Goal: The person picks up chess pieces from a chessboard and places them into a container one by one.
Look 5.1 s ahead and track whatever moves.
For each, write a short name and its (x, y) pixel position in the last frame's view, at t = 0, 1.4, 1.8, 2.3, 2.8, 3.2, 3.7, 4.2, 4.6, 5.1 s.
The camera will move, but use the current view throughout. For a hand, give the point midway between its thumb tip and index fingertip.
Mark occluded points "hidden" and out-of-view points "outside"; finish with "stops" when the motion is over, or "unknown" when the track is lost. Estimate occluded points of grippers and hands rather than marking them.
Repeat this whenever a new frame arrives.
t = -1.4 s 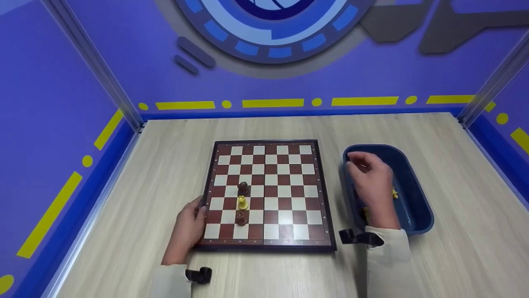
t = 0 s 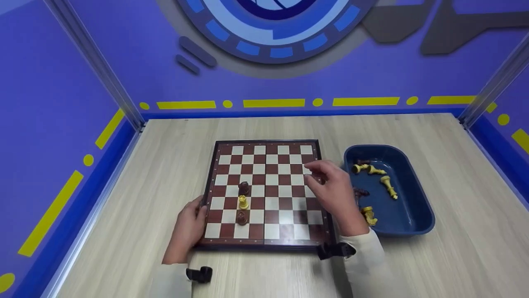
dark brown chess piece: (242, 218) (242, 218) (242, 218) (242, 218) (241, 219) (241, 218) (243, 217) (244, 214) (250, 209) (263, 199)
right hand: (308, 174) (267, 200) (257, 209) (245, 218) (241, 220) (241, 219) (242, 217) (244, 214) (249, 209) (262, 199)

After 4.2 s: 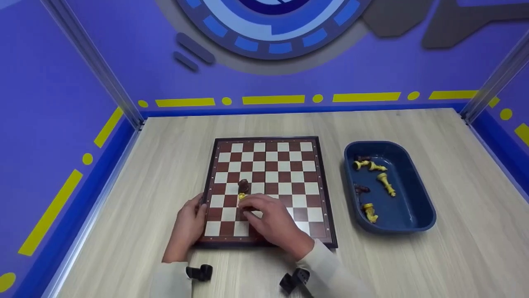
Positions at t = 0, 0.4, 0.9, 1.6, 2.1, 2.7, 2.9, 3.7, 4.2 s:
dark brown chess piece: (244, 212) (250, 207) (263, 197) (280, 184) (296, 174) (311, 167) (320, 163) (350, 154) (360, 154)
right hand: (244, 212) (249, 207) (262, 196) (282, 182) (299, 171) (316, 164) (326, 160) (356, 152) (367, 151)

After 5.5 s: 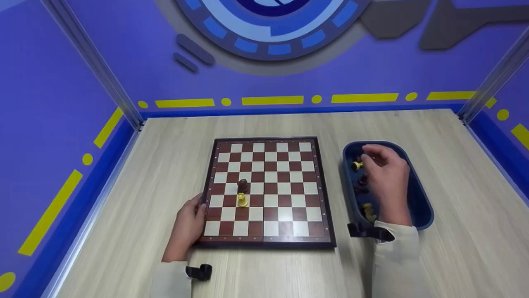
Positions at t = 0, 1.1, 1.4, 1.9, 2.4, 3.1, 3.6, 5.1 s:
right hand: (365, 154) (339, 157) (331, 160) (316, 165) (297, 174) (276, 186) (270, 189) (244, 199)

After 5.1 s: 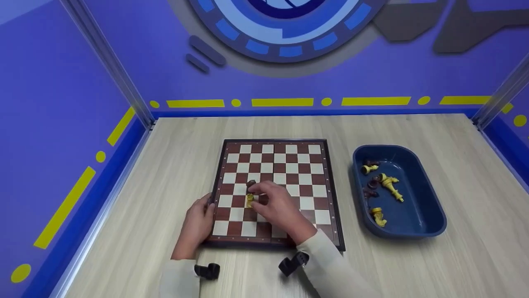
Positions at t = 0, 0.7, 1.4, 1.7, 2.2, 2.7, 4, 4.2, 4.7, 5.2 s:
tall yellow chess piece: (250, 200) (250, 200) (249, 201) (255, 199) (263, 196) (269, 193) (300, 176) (304, 173) (317, 168) (328, 164)
right hand: (253, 200) (250, 202) (251, 200) (256, 198) (264, 195) (270, 192) (304, 174) (309, 171) (324, 165) (335, 162)

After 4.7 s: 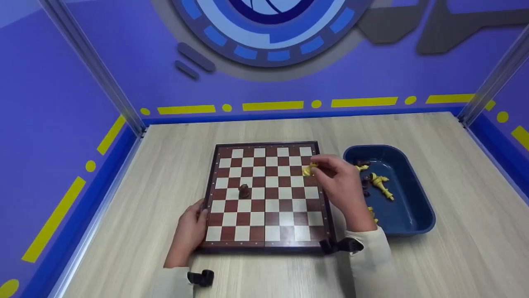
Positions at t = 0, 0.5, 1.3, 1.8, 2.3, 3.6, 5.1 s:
tall yellow chess piece: (308, 170) (319, 166) (338, 160) (349, 160) (354, 163) (357, 170) (357, 183)
right hand: (314, 167) (325, 163) (344, 158) (355, 157) (360, 159) (361, 167) (357, 163)

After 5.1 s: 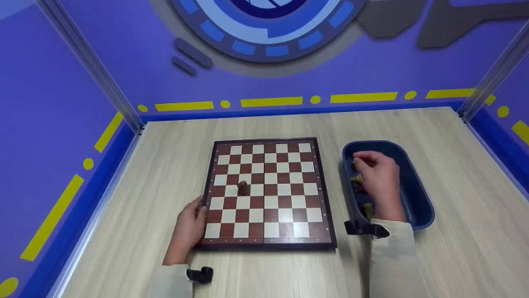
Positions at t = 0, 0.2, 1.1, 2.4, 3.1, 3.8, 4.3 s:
right hand: (356, 159) (355, 159) (333, 163) (304, 173) (286, 179) (271, 189) (261, 189)

